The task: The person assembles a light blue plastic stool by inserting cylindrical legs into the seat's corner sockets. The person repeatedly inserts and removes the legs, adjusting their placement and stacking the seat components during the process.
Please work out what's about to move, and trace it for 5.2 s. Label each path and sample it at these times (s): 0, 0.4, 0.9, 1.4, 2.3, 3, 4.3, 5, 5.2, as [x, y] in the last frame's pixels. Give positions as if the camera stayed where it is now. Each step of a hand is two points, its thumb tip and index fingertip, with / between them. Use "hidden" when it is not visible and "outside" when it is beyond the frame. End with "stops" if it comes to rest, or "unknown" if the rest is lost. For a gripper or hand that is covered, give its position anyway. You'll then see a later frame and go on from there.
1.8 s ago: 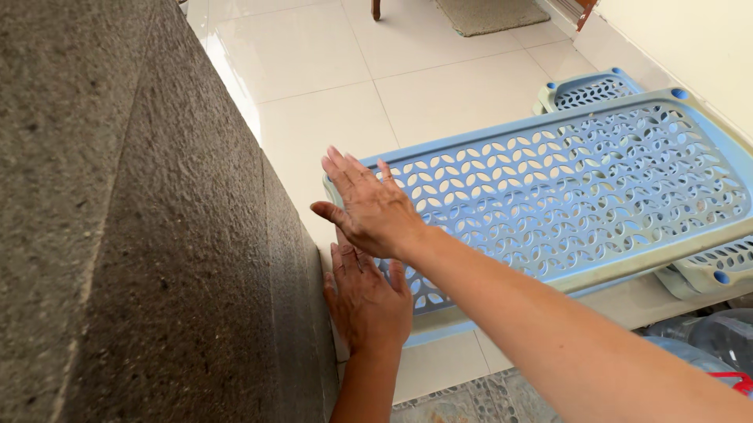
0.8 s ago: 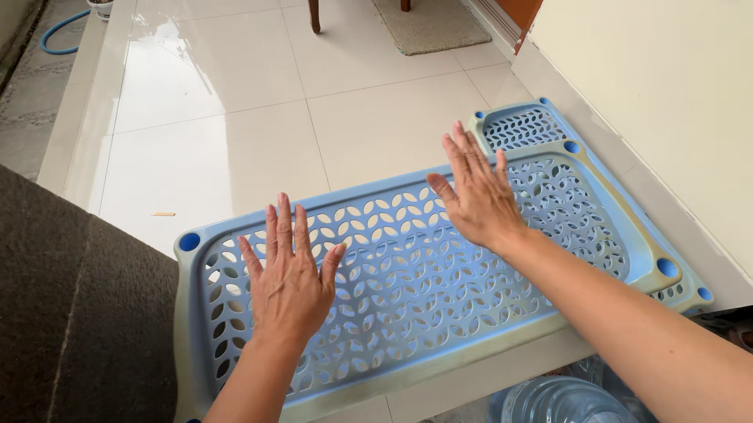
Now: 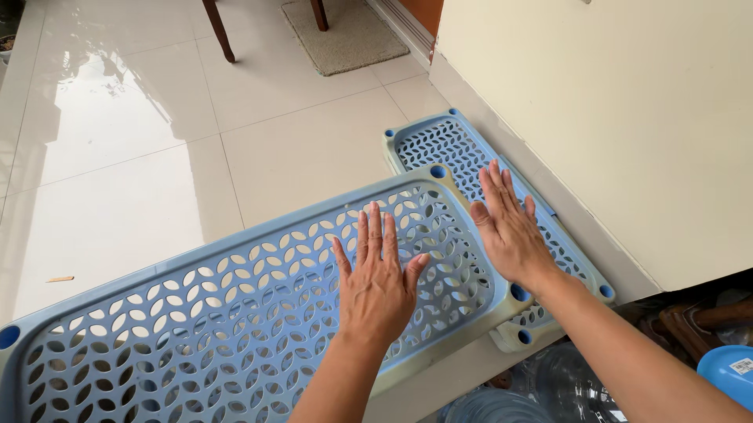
light blue plastic tube leg: hidden [527, 179] [527, 179] [527, 179] [527, 181] [517, 116] [477, 88] [452, 108] [458, 90]
left hand: [421, 254]/[383, 216] [500, 240]/[479, 208] [520, 192]/[516, 178] [498, 198]/[500, 187] [500, 204]/[496, 191] [534, 151]/[506, 134] [427, 184]/[429, 157] [428, 183]/[424, 153] [451, 181]/[433, 153]
right hand: [468, 215]/[480, 176] [519, 218]/[503, 205] [562, 218]/[560, 219] [567, 220]/[570, 226] [558, 218]/[566, 226] [558, 174]/[549, 172] [436, 155]/[438, 147] [431, 164]/[434, 153] [445, 171]/[452, 146]

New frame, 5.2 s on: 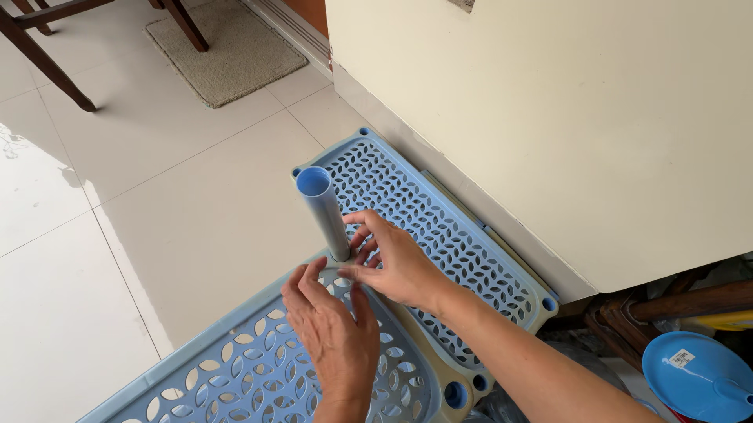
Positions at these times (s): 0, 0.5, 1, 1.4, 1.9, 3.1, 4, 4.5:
light blue plastic tube leg: [453, 197] [453, 197] [453, 197] [453, 197] [465, 195] [492, 272] [456, 320] [458, 326]
left hand: [355, 285]/[322, 258] [460, 214]/[454, 198] [442, 223]/[436, 214] [444, 223]/[435, 219] [442, 220]/[435, 211] [438, 411]/[438, 359] outside/[436, 369] outside/[435, 369]
right hand: [346, 268]/[350, 229] [489, 224]/[493, 223] [467, 210]/[478, 220] [469, 205]/[477, 228] [489, 202]/[490, 202] [454, 395]/[449, 357] outside/[435, 407] outside/[438, 401]

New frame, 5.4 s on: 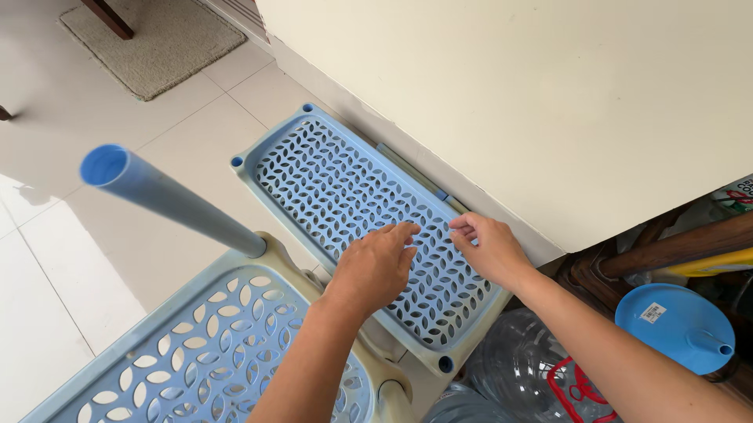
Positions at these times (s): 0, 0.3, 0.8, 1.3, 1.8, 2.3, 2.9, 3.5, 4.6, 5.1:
light blue plastic tube leg: [409, 170] [409, 170] [409, 170] [409, 170] [409, 170] [405, 173] [384, 129] [11, 83] hidden outside
left hand: [413, 249]/[413, 232] [404, 210]/[404, 196] [397, 209]/[398, 193] [403, 213]/[402, 203] [402, 213]/[401, 206] [402, 212]/[398, 201] [410, 173]/[393, 160] [138, 329]/[120, 256] outside outside
right hand: [452, 236]/[451, 226] [437, 210]/[448, 204] [411, 199]/[435, 198] [404, 206]/[431, 206] [406, 201]/[426, 220] [420, 183]/[431, 197] [442, 182]/[425, 192] [6, 422]/[91, 289] outside outside

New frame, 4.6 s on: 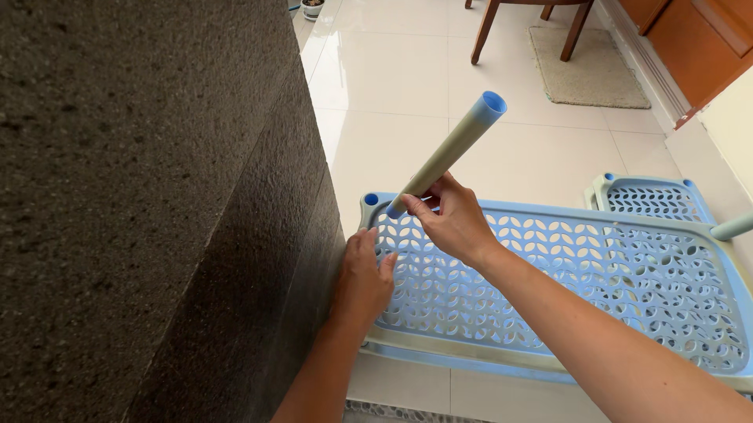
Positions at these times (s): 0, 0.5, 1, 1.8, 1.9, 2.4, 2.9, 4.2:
light blue plastic tube leg: [447, 153] [406, 140] [377, 136] [360, 147] [359, 145] [361, 143] [366, 139] [447, 186]
left hand: [393, 254]/[374, 228] [390, 257]/[364, 222] [389, 258]/[364, 223] [388, 261]/[363, 223] [390, 260]/[363, 223] [393, 260]/[367, 225] [396, 258]/[370, 222] outside
right hand: [407, 199]/[415, 189] [376, 178]/[386, 170] [365, 177]/[371, 161] [358, 178]/[368, 167] [358, 178]/[368, 169] [356, 178]/[373, 171] [360, 176]/[377, 174] outside

